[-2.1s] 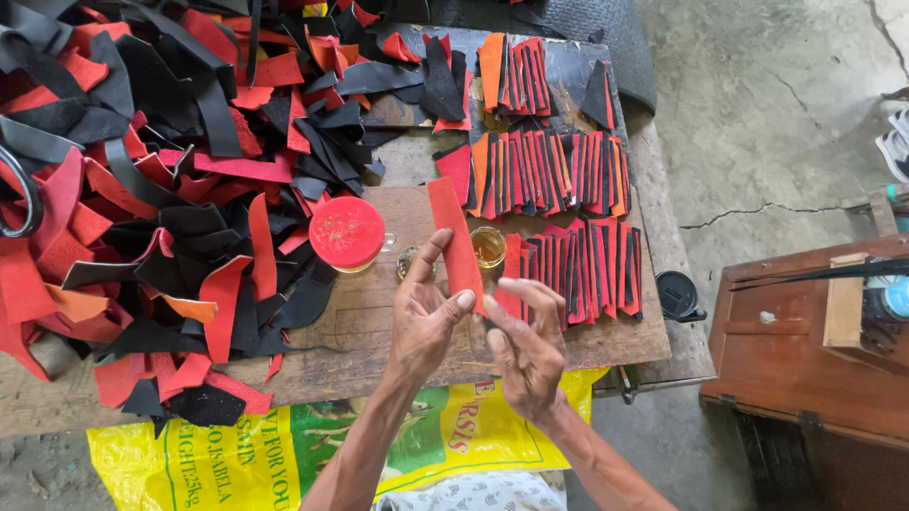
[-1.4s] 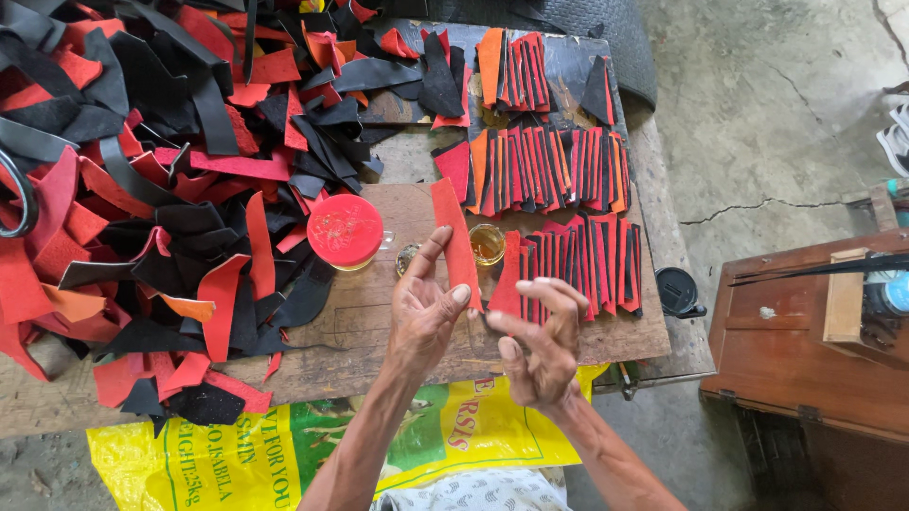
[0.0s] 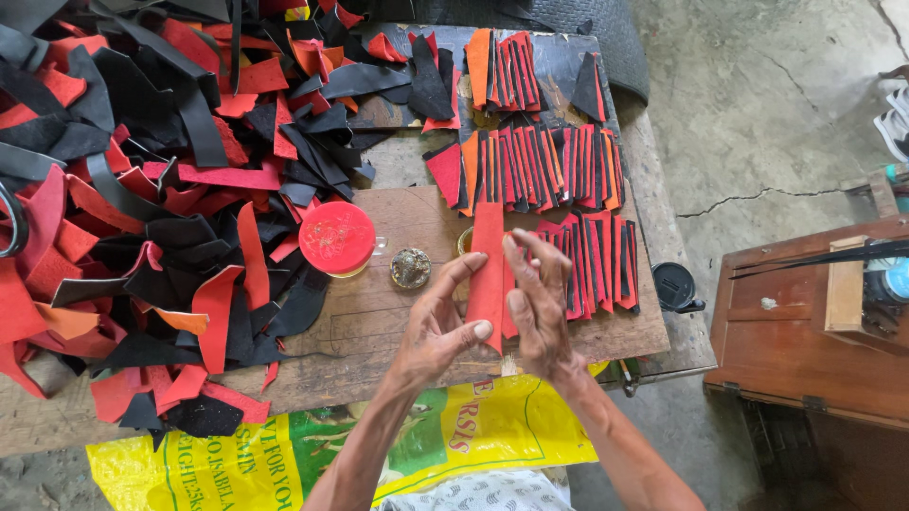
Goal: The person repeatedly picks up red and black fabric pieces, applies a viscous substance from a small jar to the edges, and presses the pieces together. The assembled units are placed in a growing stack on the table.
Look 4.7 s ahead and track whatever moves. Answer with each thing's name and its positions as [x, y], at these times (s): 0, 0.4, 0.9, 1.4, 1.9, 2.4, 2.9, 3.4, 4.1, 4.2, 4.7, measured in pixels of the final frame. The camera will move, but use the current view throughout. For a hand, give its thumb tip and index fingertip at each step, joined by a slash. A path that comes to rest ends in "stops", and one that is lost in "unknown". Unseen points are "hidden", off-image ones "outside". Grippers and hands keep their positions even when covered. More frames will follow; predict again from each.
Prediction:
orange-red fabric strip: [486, 275] [477, 245] [589, 155] [590, 80] stops
curved black fabric piece: [428, 80] [428, 80] [428, 80] [428, 80] [428, 80] [428, 80] [434, 62] [447, 68] [422, 274] [420, 288] [431, 301]
left hand: [492, 327]/[483, 258] [494, 284]/[469, 217] [554, 218]/[581, 169] [584, 104]/[584, 72] [583, 108]/[582, 79] [510, 63]/[503, 54] [443, 102]/[426, 83] [442, 97]/[442, 77] [427, 284]/[424, 250] [427, 297]/[424, 264] [440, 309]/[439, 264]
right hand: [515, 294]/[509, 240] [511, 339]/[505, 290] [595, 270]/[564, 242] [629, 264]/[616, 239] [624, 264]/[607, 243] [598, 267]/[587, 247] [499, 275]/[487, 258] [502, 269]/[487, 256] [507, 273]/[492, 260] [504, 270]/[490, 259] [507, 265]/[492, 259]

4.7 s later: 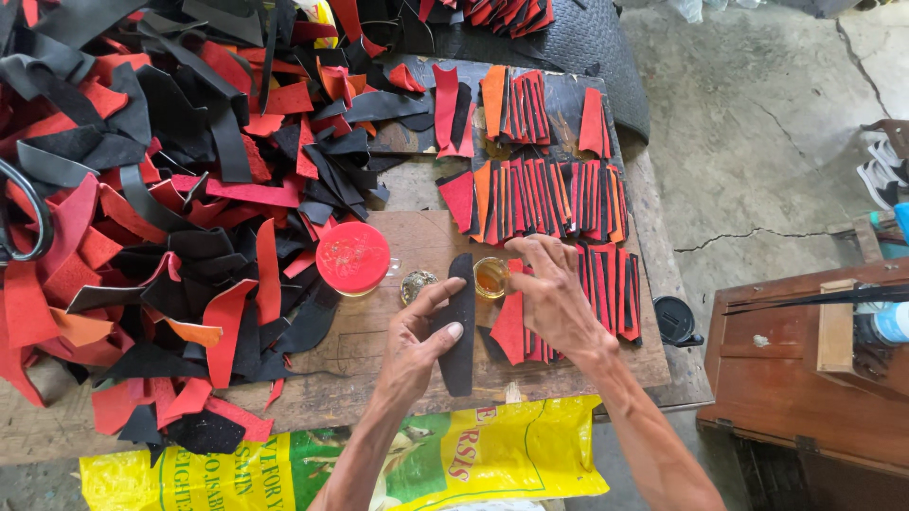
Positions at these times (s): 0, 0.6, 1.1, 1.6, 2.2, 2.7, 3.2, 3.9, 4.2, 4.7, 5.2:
curved black fabric piece: [457, 325] [487, 338] [487, 330] [486, 329] [486, 318] [483, 321] [454, 327] [459, 326] [459, 325] [483, 335] [478, 325]
left hand: [461, 333]/[460, 288] [490, 339]/[489, 279] [489, 331]/[487, 274] [490, 329]/[485, 270] [489, 317]/[479, 260] [484, 319]/[472, 260] [455, 328]/[443, 272] [460, 326]/[454, 275] [460, 324]/[454, 272] [482, 341]/[480, 276] [478, 331]/[470, 268]
right hand: [525, 291]/[511, 285] [512, 308]/[520, 267] [512, 313]/[511, 278] [514, 319]/[508, 283] [514, 321]/[503, 298] [525, 309]/[518, 271] [517, 301]/[486, 287] [523, 289]/[500, 284] [520, 293]/[504, 286] [505, 316]/[507, 267] [501, 334]/[489, 300]

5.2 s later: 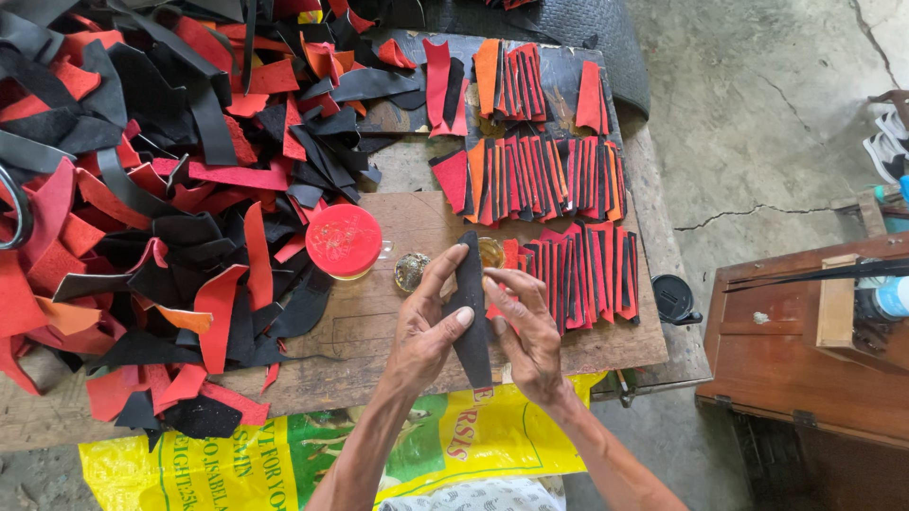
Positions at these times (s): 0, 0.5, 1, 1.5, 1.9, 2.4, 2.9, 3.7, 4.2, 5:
curved black fabric piece: [470, 308] [472, 303] [472, 290] [462, 272] [460, 270] [458, 271] [445, 263] [456, 264] [464, 261] [581, 103]
left hand: [472, 314]/[464, 251] [474, 311]/[460, 247] [474, 307]/[466, 262] [474, 312]/[457, 239] [477, 308]/[455, 235] [472, 313]/[450, 233] [464, 305]/[438, 231] [478, 299]/[442, 227] [486, 298]/[451, 228] [550, 160]/[563, 87]
right hand: [496, 318]/[484, 283] [501, 314]/[485, 284] [506, 311]/[490, 283] [503, 341]/[499, 284] [504, 334]/[490, 296] [500, 330]/[487, 296] [504, 326]/[488, 305] [500, 342]/[490, 291] [509, 329]/[497, 285] [598, 285]/[599, 246]

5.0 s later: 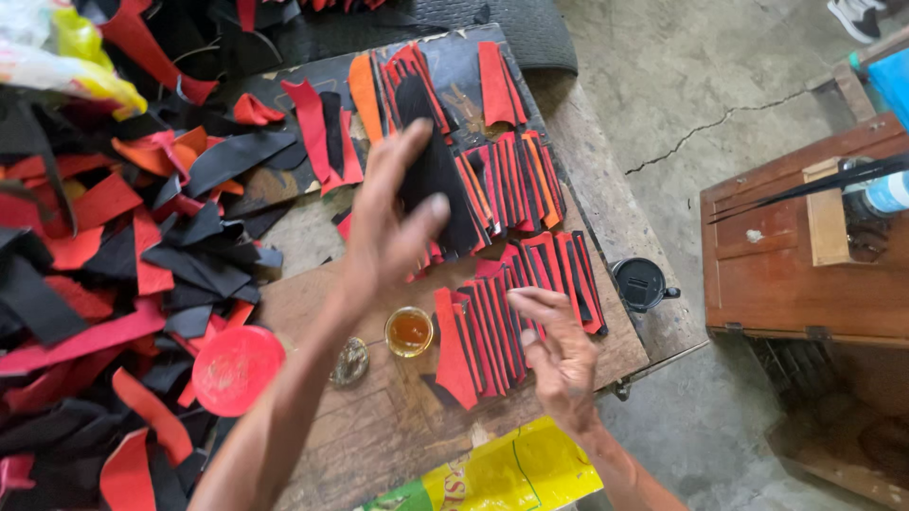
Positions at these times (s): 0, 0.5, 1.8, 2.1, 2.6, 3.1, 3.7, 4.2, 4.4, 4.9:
curved black fabric piece: [430, 168] [489, 73] [467, 95] stops
pinkish-red wavy fabric strip: [311, 129] [311, 129] [305, 115] [309, 118] [277, 133] [330, 396] [362, 444] [360, 434] [372, 431] [356, 425]
left hand: [434, 215]/[418, 136] [490, 97]/[479, 60] [325, 146]/[303, 144] [306, 138]/[292, 129] [285, 174]/[296, 154] [338, 363]/[335, 325] [379, 440]/[367, 358] [376, 433]/[362, 351] [388, 431]/[378, 349] [375, 421]/[355, 343]
right hand: [526, 336]/[515, 296] [541, 327]/[540, 295] [433, 351]/[417, 340] [429, 344]/[410, 340] [434, 344]/[414, 344] [421, 343]/[401, 349] [403, 380]/[394, 337] [409, 402]/[392, 364] [410, 388]/[398, 338] [399, 426]/[383, 392]

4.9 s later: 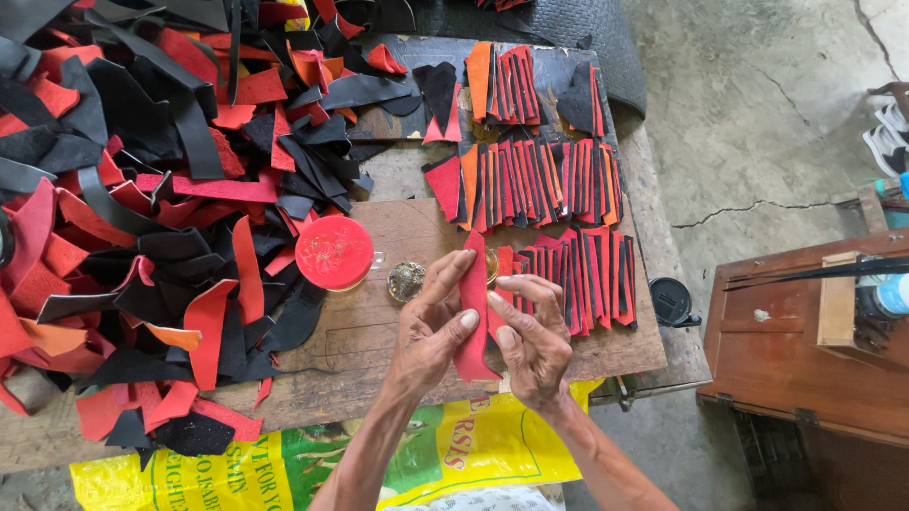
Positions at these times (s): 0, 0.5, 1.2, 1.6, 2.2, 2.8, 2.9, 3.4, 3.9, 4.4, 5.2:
pinkish-red wavy fabric strip: [472, 308] [465, 292] [471, 278] [477, 279] [460, 274] [455, 271] [457, 271] [486, 317] [498, 316] [487, 308] [499, 321]
left hand: [477, 318]/[470, 255] [470, 305]/[461, 256] [485, 325]/[465, 250] [491, 329]/[472, 250] [475, 310]/[450, 239] [467, 305]/[445, 239] [466, 309]/[447, 243] [460, 365]/[484, 284] [481, 365]/[497, 284] [476, 354]/[487, 273] [478, 372]/[501, 293]
right hand: [497, 326]/[491, 295] [535, 329]/[509, 317] [511, 333]/[498, 292] [507, 328]/[500, 279] [501, 345]/[491, 316] [502, 358]/[492, 330] [509, 362]/[496, 336] [515, 313]/[518, 260] [526, 313]/[531, 253] [516, 342]/[507, 302] [540, 299]/[538, 246]

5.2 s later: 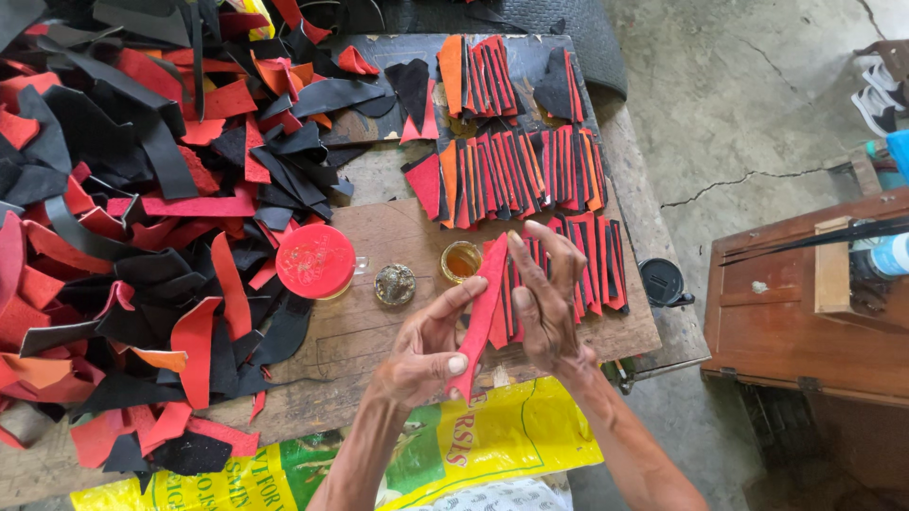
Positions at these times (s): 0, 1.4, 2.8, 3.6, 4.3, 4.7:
pinkish-red wavy fabric strip: [481, 315] [550, 88] [561, 87] stops
triangular black fabric piece: [411, 88] [411, 88] [429, 81] [402, 68] [381, 227] [392, 315]
left hand: [462, 369]/[483, 287] [544, 108]/[554, 60] [432, 84]/[427, 59] [393, 64]/[406, 33] [378, 206]/[389, 175] [398, 298]/[394, 263]
right hand: [521, 290]/[516, 237] [603, 275]/[591, 246] [496, 300]/[479, 273] [496, 289]/[462, 266] [497, 286]/[471, 279] [494, 283]/[471, 283]

